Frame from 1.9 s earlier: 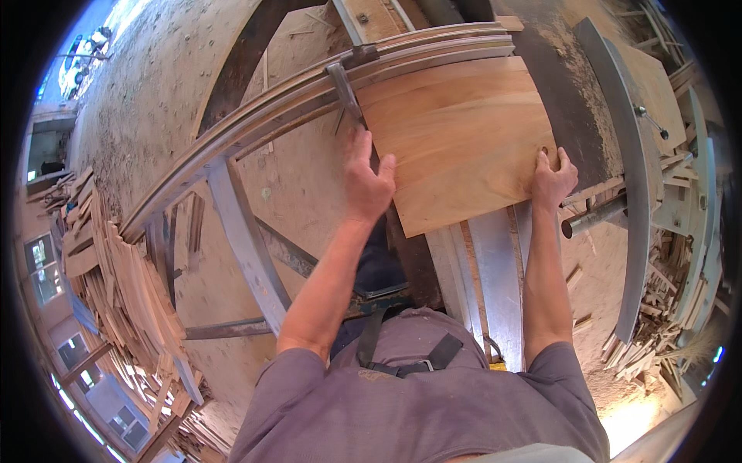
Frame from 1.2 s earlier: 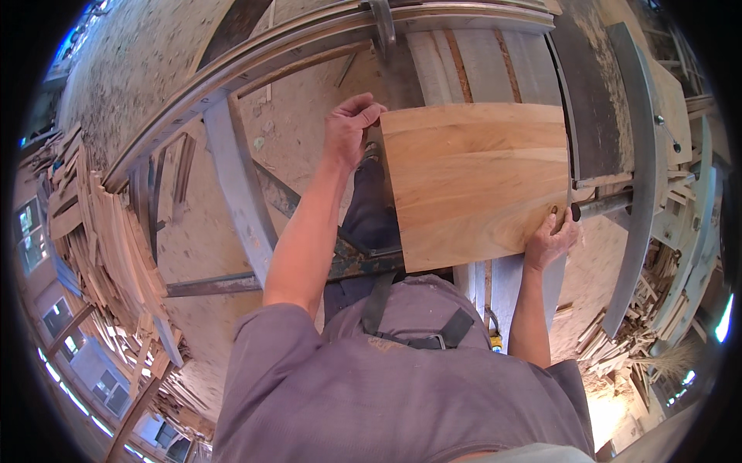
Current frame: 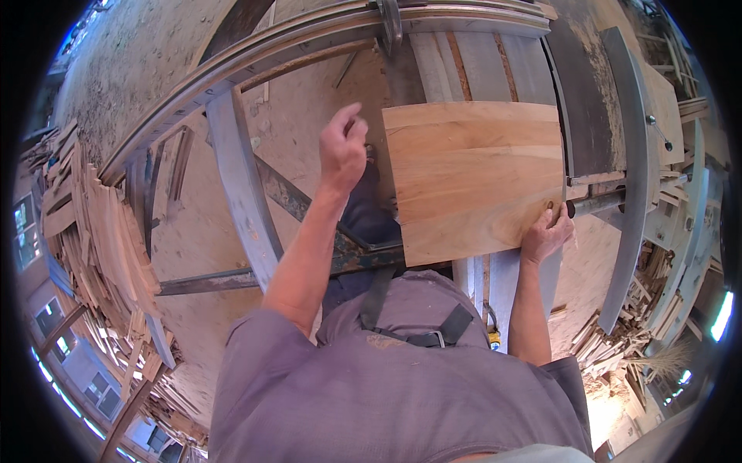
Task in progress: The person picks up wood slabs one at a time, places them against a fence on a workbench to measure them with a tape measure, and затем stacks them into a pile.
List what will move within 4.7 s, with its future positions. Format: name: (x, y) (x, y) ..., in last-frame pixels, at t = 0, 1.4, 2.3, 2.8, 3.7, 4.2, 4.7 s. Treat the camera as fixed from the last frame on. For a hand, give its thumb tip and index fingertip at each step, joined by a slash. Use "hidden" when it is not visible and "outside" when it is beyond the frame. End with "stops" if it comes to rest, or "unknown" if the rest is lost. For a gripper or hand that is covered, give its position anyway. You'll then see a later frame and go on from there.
square wood panel with dark knot: (475, 179) (481, 104) (480, 102) (489, 82) (467, 8) outside outside
sliding saw carriage with long metal fence: (301, 41) (301, 41) (316, 36) (314, 29) outside outside outside
left hand: (370, 126)/(367, 109) (426, 103)/(414, 84) (328, 1)/(315, 13) outside/(311, 7) outside outside outside
right hand: (548, 212)/(563, 205) (558, 134)/(571, 130) (543, 129)/(568, 125) (480, 128)/(502, 99) (455, 36)/(477, 16) outside (460, 21)/(477, 2)

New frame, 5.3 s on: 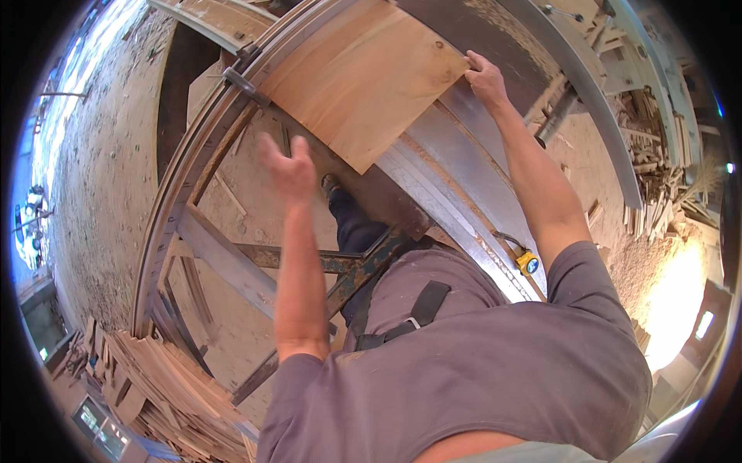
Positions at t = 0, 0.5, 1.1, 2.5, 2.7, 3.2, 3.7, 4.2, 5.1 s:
square wood panel with dark knot: (362, 79) (407, 173) (570, 221) (617, 389) (627, 397) (643, 399) (612, 457) (606, 450) (627, 397)
left hand: (298, 139)/(263, 137) (346, 224)/(342, 208) (477, 300)/(472, 259) (579, 386)/(588, 363) (600, 403)/(615, 384) (633, 410)/(645, 401) (609, 433)/(617, 435) (587, 424)/(597, 421) (586, 407)/(602, 399)
right hand: (466, 69)/(469, 52) (487, 207)/(496, 183) (563, 233)/(571, 213) (596, 385)/(605, 371) (605, 386)/(612, 375) (565, 401)/(568, 391) (578, 424)/(584, 416) (587, 423)/(588, 418) (594, 411)/(595, 408)

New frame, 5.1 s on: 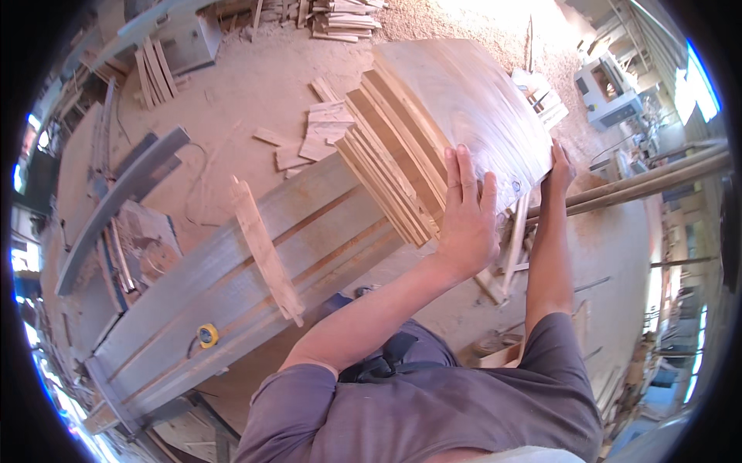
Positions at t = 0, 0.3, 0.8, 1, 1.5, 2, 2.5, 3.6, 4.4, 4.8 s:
square wood panel with dark knot: (473, 113) (458, 110) (490, 111) (488, 109) (491, 103) (489, 99) (493, 112) (574, 210) hidden hidden
pale wood panel with grey streak: hidden hidden hidden hidden hidden hidden hidden (595, 369) (590, 342) (587, 340)
left hand: (495, 217)/(487, 174) (506, 222)/(495, 173) (467, 207)/(438, 165) (472, 212)/(448, 166) (475, 217)/(453, 169) (465, 212)/(448, 168) (491, 220)/(478, 176) (503, 347)/(516, 335) (558, 328)/(565, 329) (560, 322)/(566, 331)
right hand: (557, 145)/(553, 139) (569, 159)/(558, 151) (569, 155)/(553, 146) (570, 157)/(552, 146) (571, 156)/(552, 147) (570, 152)/(551, 143) (570, 159)/(554, 152) (464, 383)/(463, 380) (487, 412)/(475, 418) (499, 399)/(482, 412)

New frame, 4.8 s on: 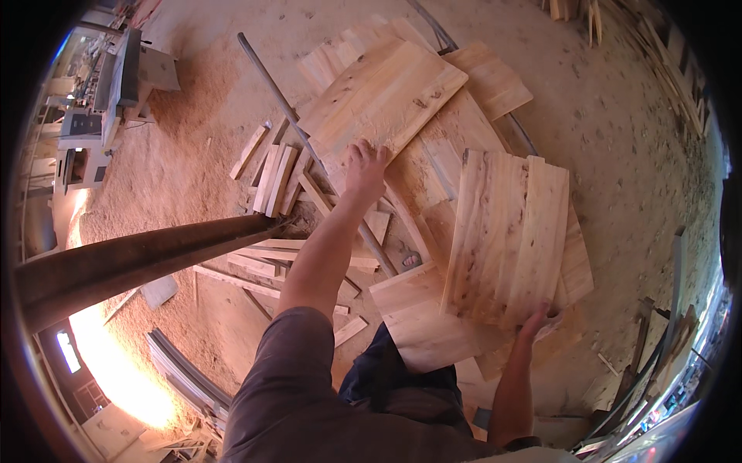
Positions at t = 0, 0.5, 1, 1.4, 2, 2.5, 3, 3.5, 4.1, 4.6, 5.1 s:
pale wood panel with grey streak: (383, 106) (383, 92) (442, 208) (445, 205) (504, 239) (504, 239) (504, 239) (504, 239) hidden hidden hidden
wood panel with jagged end: hidden (426, 119) (426, 119) (426, 119) (426, 119) (362, 105) (356, 183) (501, 264) (513, 283) outside outside
left hand: (373, 178)/(382, 145) (364, 153)/(371, 122) (360, 260)/(370, 236) (383, 271)/(391, 247) (371, 215)/(368, 208) (364, 162)/(369, 160) (377, 182)/(376, 162) (439, 320)/(469, 304) (433, 269)/(419, 231) (460, 311)/(473, 264) (564, 393)/(562, 368)
right hand: (546, 300)/(562, 311) (546, 301)/(564, 309) (545, 301)/(559, 295) (508, 259)/(504, 245) (568, 330)/(574, 324) (548, 330)/(555, 317) (534, 314)/(537, 301) (540, 326)/(532, 307) (502, 327)/(506, 312) (547, 389)/(556, 360) (556, 452)/(569, 432)

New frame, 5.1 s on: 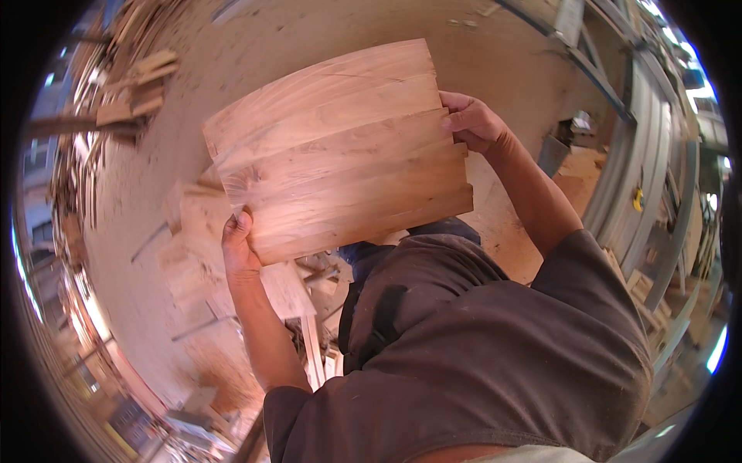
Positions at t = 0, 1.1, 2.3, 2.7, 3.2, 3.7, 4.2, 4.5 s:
wood panel with jagged end: (342, 153) (667, 95) (673, 109) (686, 111) hidden (682, 99) (682, 98) (678, 91)
sliding saw carriage with long metal fence: hidden hidden hidden (638, 27) (640, 26) (629, 28) (606, 20) (606, 20)
left hand: (243, 214)/(252, 201) (589, 66)/(597, 63) (618, 84)/(615, 89) (592, 84)/(579, 76) (595, 85)/(580, 77) (590, 72)/(594, 69) (605, 66)/(614, 54) (610, 70)/(616, 58)
right hand: (447, 127)/(415, 105) (644, 200)/(641, 183) (635, 142)/(631, 143) (665, 164)/(660, 168) (670, 134)/(668, 117) (645, 142)/(645, 124) (647, 147)/(647, 127) (655, 147)/(653, 128)

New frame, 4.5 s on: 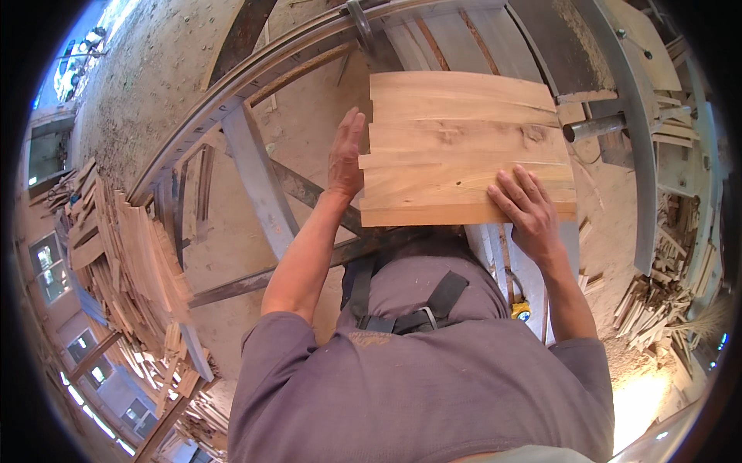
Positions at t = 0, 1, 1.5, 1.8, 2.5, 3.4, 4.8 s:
wood panel with jagged end: (464, 148) (488, 112) (476, 94) (469, 82) (467, 76) (463, 73) (466, 50)
sliding saw carriage with long metal fence: (290, 56) (290, 56) (290, 56) (290, 56) (290, 56) (290, 56) (280, 30)
metal flip stop: (363, 29) (363, 29) (357, 15) (360, 3) outside stops
left hand: (373, 147)/(360, 116) (399, 100)/(359, 78) (371, 28)/(355, 47) (367, 2)/(354, 17) (387, 82)/(384, 82) (395, 80)/(384, 90) (297, 4)/(291, 12)
right hand: (516, 208)/(492, 187) (515, 161)/(515, 152) (499, 143)/(499, 135) (471, 132)/(463, 131) (489, 141)/(494, 145) (482, 95)/(489, 76) (462, 86)/(482, 57)

